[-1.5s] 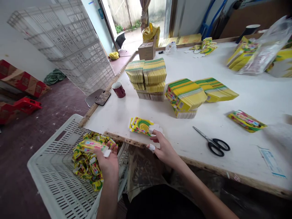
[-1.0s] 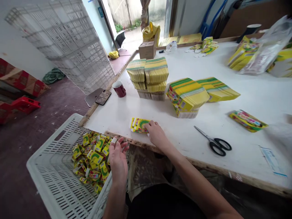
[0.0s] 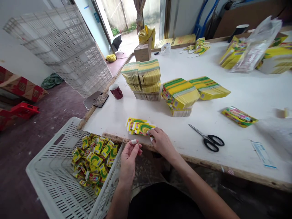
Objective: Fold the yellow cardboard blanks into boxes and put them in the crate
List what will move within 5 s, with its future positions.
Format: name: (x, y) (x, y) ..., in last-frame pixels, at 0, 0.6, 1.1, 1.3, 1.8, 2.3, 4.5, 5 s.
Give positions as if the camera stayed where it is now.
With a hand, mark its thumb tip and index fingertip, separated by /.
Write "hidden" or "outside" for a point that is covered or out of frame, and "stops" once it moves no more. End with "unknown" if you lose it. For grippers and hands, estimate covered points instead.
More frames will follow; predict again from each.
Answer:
yellow cardboard box blank: (146, 129) (129, 144) (123, 149) (123, 149) (127, 147) (128, 148) (131, 148) (132, 148)
left hand: (138, 145)/(138, 141) (123, 140)/(132, 134) (117, 148)/(131, 141) (116, 149)/(131, 143) (116, 153)/(133, 136) (116, 150)/(131, 139) (124, 147)/(133, 144) unknown
right hand: (155, 137)/(148, 133) (143, 157)/(135, 155) (137, 160)/(138, 154) (137, 164)/(134, 151) (137, 159)/(135, 151) (136, 161)/(135, 151) (135, 161)/(136, 153) (135, 160)/(136, 154)

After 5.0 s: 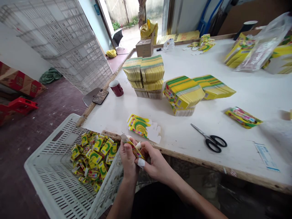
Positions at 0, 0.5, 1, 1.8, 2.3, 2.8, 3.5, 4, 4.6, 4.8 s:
yellow cardboard box blank: (133, 148) (133, 147) (135, 143) (136, 140) (136, 140) (136, 138) (136, 138) (137, 137) (139, 156) (143, 150)
right hand: (136, 160)/(137, 153) (138, 157)/(138, 152) (143, 148)/(144, 152) (145, 147)/(147, 152) (144, 146)/(147, 152) (145, 145)/(146, 150) (144, 146)/(147, 151) (144, 146)/(148, 152) (154, 151)/(146, 153) (144, 162)/(141, 163)

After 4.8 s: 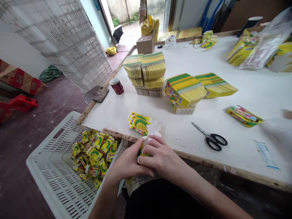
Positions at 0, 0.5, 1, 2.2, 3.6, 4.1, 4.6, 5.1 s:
yellow cardboard box blank: (143, 148) (149, 151) (149, 151) (138, 147) (107, 140) hidden hidden hidden
yellow cardboard box blank: (142, 125) (142, 125) (142, 125) (142, 125) (142, 125) (140, 125) (140, 125) (114, 148)
left hand: (150, 171)/(146, 139) (154, 157)/(142, 139) (151, 156)/(147, 142) (141, 154)/(136, 140) (115, 146)/(103, 139) (131, 145)/(127, 137) (138, 146)/(136, 139) (105, 146)/(122, 139)
right hand: (144, 160)/(141, 161) (147, 144)/(140, 138) (150, 144)/(142, 139) (148, 152)/(142, 146) (144, 139)/(143, 129) (150, 133)/(148, 125) (153, 133)/(149, 125) (132, 165)/(128, 146)

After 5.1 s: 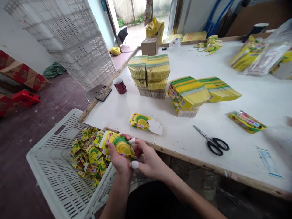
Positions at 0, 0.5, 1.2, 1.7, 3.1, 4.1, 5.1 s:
yellow cardboard box blank: (119, 145) (129, 145) (130, 143) (136, 144) (144, 147) (143, 146) (141, 148)
right hand: (132, 165)/(129, 145) (133, 158)/(135, 146) (138, 151)/(138, 151) (136, 156)/(133, 155) (150, 139)/(146, 139) (142, 154)/(138, 138) (145, 155)/(139, 147)

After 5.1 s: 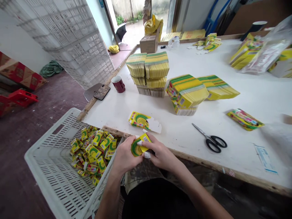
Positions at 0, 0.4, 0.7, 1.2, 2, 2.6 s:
left hand: (142, 154)/(139, 139) (143, 155)/(140, 140) (145, 157)/(143, 142) (141, 154)/(140, 139) (125, 138)/(113, 130) (143, 139)/(141, 135)
right hand: (145, 153)/(139, 145) (145, 152)/(141, 145) (148, 151)/(145, 149) (145, 152)/(142, 139) (143, 144)/(142, 133) (151, 140)/(146, 133)

